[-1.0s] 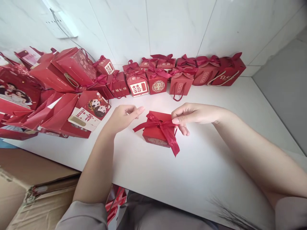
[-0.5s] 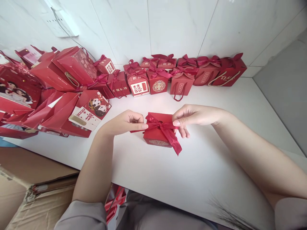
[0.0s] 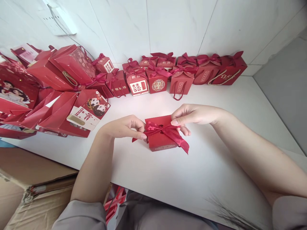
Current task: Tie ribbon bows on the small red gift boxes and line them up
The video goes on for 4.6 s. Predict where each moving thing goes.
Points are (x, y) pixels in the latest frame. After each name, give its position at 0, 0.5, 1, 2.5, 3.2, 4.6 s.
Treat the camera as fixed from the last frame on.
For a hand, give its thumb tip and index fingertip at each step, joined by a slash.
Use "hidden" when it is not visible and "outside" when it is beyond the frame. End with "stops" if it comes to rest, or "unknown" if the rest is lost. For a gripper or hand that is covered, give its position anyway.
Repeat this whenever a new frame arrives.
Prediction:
left hand: (147, 138)/(136, 139) (141, 134)/(134, 138) (165, 131)/(162, 130) (155, 127)/(147, 132) (158, 137)/(148, 134) (165, 134)/(148, 132)
right hand: (172, 126)/(182, 129) (169, 111)/(178, 125) (171, 125)/(175, 129) (170, 126)/(178, 131) (171, 128)/(180, 132) (166, 126)/(177, 129)

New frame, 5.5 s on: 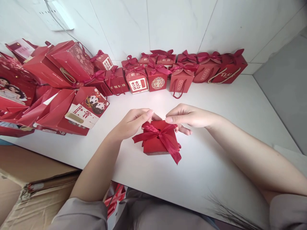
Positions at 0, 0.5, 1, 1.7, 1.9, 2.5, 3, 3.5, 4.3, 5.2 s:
red gift box with round gold emblem, ribbon bow and cord handles: (160, 138) (158, 135) (158, 141) (160, 134) (162, 133) (160, 133) (163, 130) (173, 122) (154, 107) (157, 104)
left hand: (155, 111)/(150, 127) (150, 107)/(157, 120) (161, 129)/(141, 132) (160, 132)/(143, 130) (158, 123)/(147, 128) (144, 152)/(156, 106) (145, 111)/(149, 103) (165, 139)/(161, 101) (153, 116)/(146, 92) (149, 108)/(149, 100)
right hand: (165, 121)/(178, 130) (165, 119)/(177, 129) (165, 122)/(181, 130) (166, 121)/(187, 128) (168, 114)/(186, 124) (171, 95)/(171, 103) (170, 101)/(170, 107) (171, 98)/(172, 105) (163, 115)/(165, 90) (166, 107)/(162, 92)

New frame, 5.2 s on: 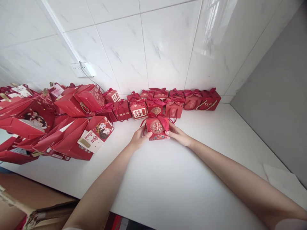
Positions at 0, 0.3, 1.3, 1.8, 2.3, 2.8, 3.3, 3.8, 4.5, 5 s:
red gift box with round gold emblem, ribbon bow and cord handles: (158, 128) (157, 127) (156, 126) (155, 125) (157, 122) (152, 124) (155, 125) (156, 125) (150, 125) (157, 129)
left hand: (151, 132)/(151, 125) (149, 129)/(151, 127) (146, 126)/(150, 127) (145, 126)/(150, 125) (148, 127)/(149, 122) (150, 128)/(151, 121) (149, 126)/(154, 123) (147, 124)/(153, 121) (143, 124)/(152, 121) (144, 124)/(166, 137)
right hand: (166, 131)/(161, 119) (167, 131)/(162, 119) (166, 138)/(164, 118) (166, 138)/(165, 118) (162, 137)/(169, 115) (164, 136)/(162, 127) (165, 131)/(163, 120) (166, 131)/(164, 120) (163, 141)/(160, 127) (161, 141)/(164, 123)

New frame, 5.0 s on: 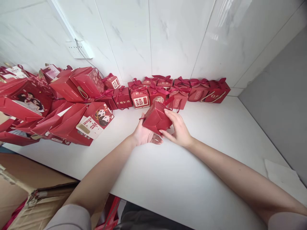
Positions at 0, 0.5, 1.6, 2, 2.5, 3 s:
red gift box with round gold emblem, ribbon bow and cord handles: (157, 118) (157, 118) (157, 119) (157, 119) (157, 118) (149, 123)
left hand: (144, 113)/(166, 128) (142, 113)/(166, 127) (143, 113)/(166, 128) (145, 114)/(165, 128) (144, 113)/(164, 127) (134, 126)/(141, 110)
right hand: (161, 131)/(165, 112) (163, 130)/(164, 113) (165, 129)/(164, 114) (165, 129)/(164, 114) (164, 129)/(164, 114) (170, 120)/(170, 111)

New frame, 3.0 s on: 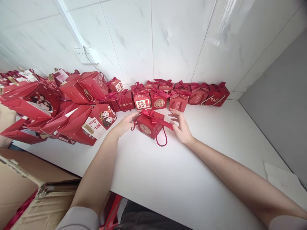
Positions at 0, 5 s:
right hand: (171, 122)/(170, 113) (165, 123)/(164, 125)

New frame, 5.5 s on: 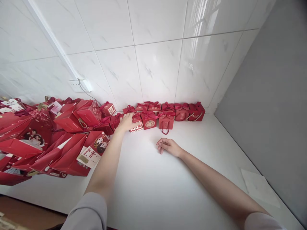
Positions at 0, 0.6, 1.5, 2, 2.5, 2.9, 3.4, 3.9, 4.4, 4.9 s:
red gift box with white double-happiness label and ribbon bow: (136, 122) (139, 133) (147, 159) (154, 163) (155, 163) (155, 163) (155, 163) (154, 163) (155, 164) (157, 166)
left hand: (141, 123)/(136, 114) (147, 138)/(139, 125) (141, 155)/(141, 148) (151, 160)/(147, 152) (149, 158)/(143, 160) (148, 155)/(141, 161) (148, 154)/(141, 162) (148, 152)/(145, 161) (151, 152)/(150, 160) (155, 160)/(150, 164)
right hand: (159, 144)/(158, 146) (159, 144)/(158, 146) (162, 147)/(161, 159) (168, 160)/(173, 163) (168, 160)/(174, 166) (167, 165)/(177, 171) (170, 169)/(181, 175) (167, 167)/(177, 167) (169, 164)/(178, 168) (170, 156)/(171, 158)

